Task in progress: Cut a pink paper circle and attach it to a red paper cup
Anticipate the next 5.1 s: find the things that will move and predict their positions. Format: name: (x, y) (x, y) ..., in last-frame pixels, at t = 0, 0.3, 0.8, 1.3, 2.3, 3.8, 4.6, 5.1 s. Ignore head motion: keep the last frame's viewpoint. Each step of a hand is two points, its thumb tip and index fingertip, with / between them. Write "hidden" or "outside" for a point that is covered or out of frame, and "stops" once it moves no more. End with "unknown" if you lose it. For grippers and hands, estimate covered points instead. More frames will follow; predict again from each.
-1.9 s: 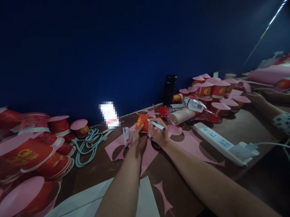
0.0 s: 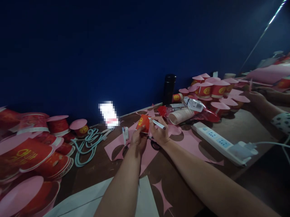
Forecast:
left hand: (146, 126)/(144, 120) (146, 125)/(144, 121) (146, 125)/(144, 120) (146, 125)/(144, 121) (146, 126)/(144, 120) (146, 126)/(145, 122) (142, 124)/(141, 120) (140, 124)/(140, 120)

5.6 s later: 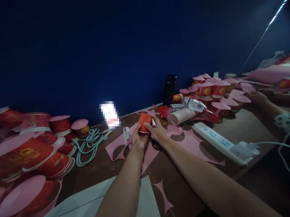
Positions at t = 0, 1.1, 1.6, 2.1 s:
right hand: (145, 123)/(150, 116) (150, 123)/(148, 117) (149, 123)/(148, 121) (149, 124)/(147, 121)

